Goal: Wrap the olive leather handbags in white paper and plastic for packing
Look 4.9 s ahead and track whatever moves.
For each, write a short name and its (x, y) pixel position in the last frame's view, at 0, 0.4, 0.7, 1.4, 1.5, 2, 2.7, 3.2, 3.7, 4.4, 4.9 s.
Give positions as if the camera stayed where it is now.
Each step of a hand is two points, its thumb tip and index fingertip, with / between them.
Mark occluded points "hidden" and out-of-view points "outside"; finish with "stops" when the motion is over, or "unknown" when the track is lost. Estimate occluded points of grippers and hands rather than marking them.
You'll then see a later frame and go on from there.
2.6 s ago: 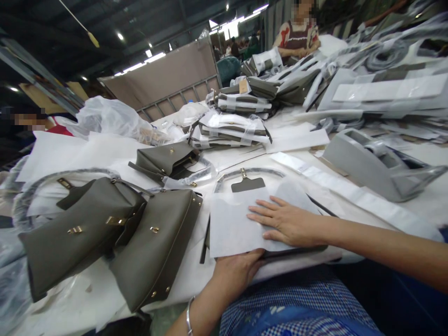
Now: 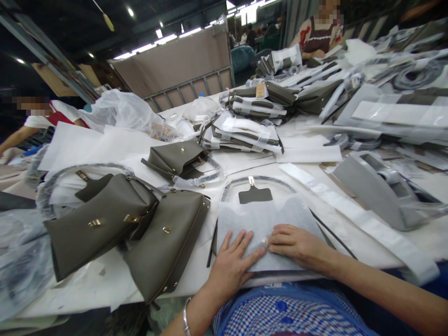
olive leather handbag: (265, 230) (265, 230) (264, 230) (265, 231) (265, 232) (265, 233) (265, 225) (263, 218) (261, 215) (261, 218) (262, 219)
thin white wrapping sheet: (265, 235) (265, 236) (264, 235) (265, 236) (265, 237) (265, 237) (265, 229) (263, 220) (261, 218) (261, 221) (263, 223)
right hand: (277, 251)/(264, 250) (275, 251)/(260, 239) (273, 249)/(260, 240) (281, 249)/(265, 246) (281, 250)/(265, 246) (276, 261)/(261, 236) (278, 247)/(269, 224) (276, 224)/(272, 206) (276, 220)/(275, 210) (270, 206)/(279, 211) (270, 206)/(279, 211)

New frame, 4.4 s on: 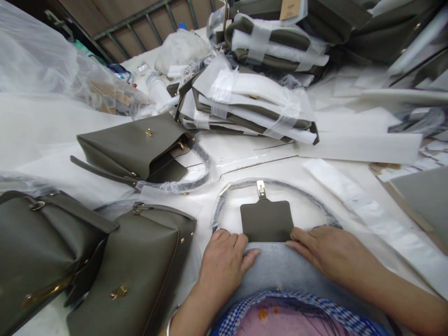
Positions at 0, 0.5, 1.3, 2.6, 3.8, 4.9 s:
olive leather handbag: (273, 261) (275, 264) (280, 284) (281, 285) (283, 303) (281, 290)
thin white wrapping sheet: (273, 267) (277, 272) (280, 295) (291, 306) (290, 318) (285, 303)
left hand: (257, 250)/(245, 248) (261, 262)/(263, 247) outside/(281, 276) outside/(282, 283) outside/(272, 303) outside/(288, 322)
right hand: (290, 244)/(300, 245) (287, 241)/(299, 244) (297, 317)/(279, 268) (263, 207)/(262, 196) (304, 298)/(267, 291) (277, 294)/(279, 292)

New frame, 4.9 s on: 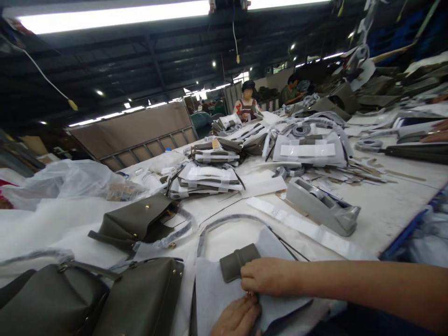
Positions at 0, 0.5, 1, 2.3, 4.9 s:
white rectangular foam pad: (265, 188) (265, 188) (254, 179) (239, 295) hidden
right hand: (248, 290)/(251, 290) (244, 228)/(243, 228) (267, 187)/(267, 186) (262, 306)/(243, 294) outside

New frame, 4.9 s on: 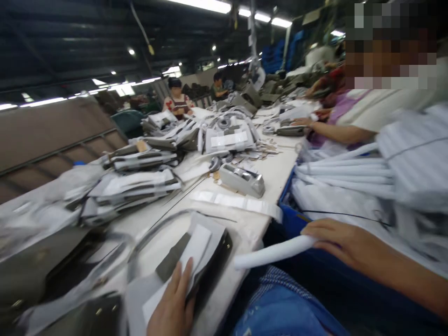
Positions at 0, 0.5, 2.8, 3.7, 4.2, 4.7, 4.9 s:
olive leather handbag: hidden (182, 283) (179, 272) (146, 288) (151, 289) (151, 293) (152, 293)
thin white wrapping sheet: hidden (177, 284) hidden (119, 319) (124, 316) stops
white rectangular foam pad: hidden (179, 269) hidden (125, 300) (131, 298) stops
white foam roll: (277, 252) (209, 284) (213, 252) (169, 254) (174, 252) stops
right hand: (318, 242)/(306, 235) (219, 279)/(209, 277) (207, 243)/(216, 223) (237, 226)/(238, 228) (236, 226)/(237, 223) (238, 236)/(240, 232) (231, 228)/(233, 220)

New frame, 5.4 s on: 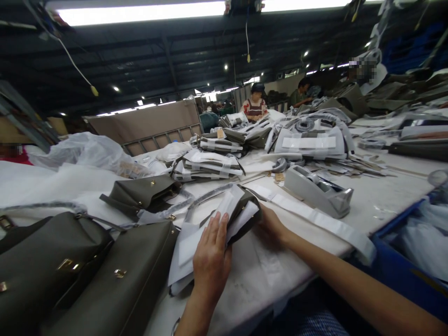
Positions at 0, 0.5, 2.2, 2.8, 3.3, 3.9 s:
olive leather handbag: (216, 233) (227, 238) (228, 245) stops
thin white wrapping sheet: (203, 236) (223, 241) (230, 252) stops
white rectangular foam pad: (209, 227) (220, 230) (228, 246) stops
white foam roll: (242, 219) (260, 229) hidden hidden hidden hidden
piece of translucent tape: hidden hidden hidden (247, 204) (243, 197) (260, 231)
left hand: (221, 242)/(225, 216) (232, 245)/(247, 226) (252, 271)/(263, 258) (254, 270)/(264, 255) stops
right hand: (251, 215)/(247, 210) (256, 255)/(251, 246) unknown

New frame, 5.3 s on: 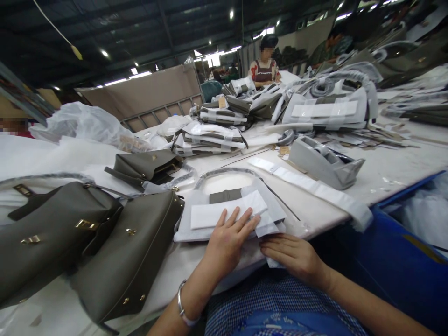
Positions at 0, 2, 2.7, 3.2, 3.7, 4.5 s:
piece of translucent tape: (275, 261) (275, 261) (275, 261) (275, 261) (282, 278) (269, 246)
left hand: (240, 238)/(259, 218) (252, 231)/(260, 218) (255, 237)/(260, 217) stops
right hand: (277, 255)/(262, 251) (289, 272)/(295, 281) (271, 234)/(261, 232) (295, 260)/(276, 253) (285, 268)/(266, 262) (273, 238)/(260, 237)

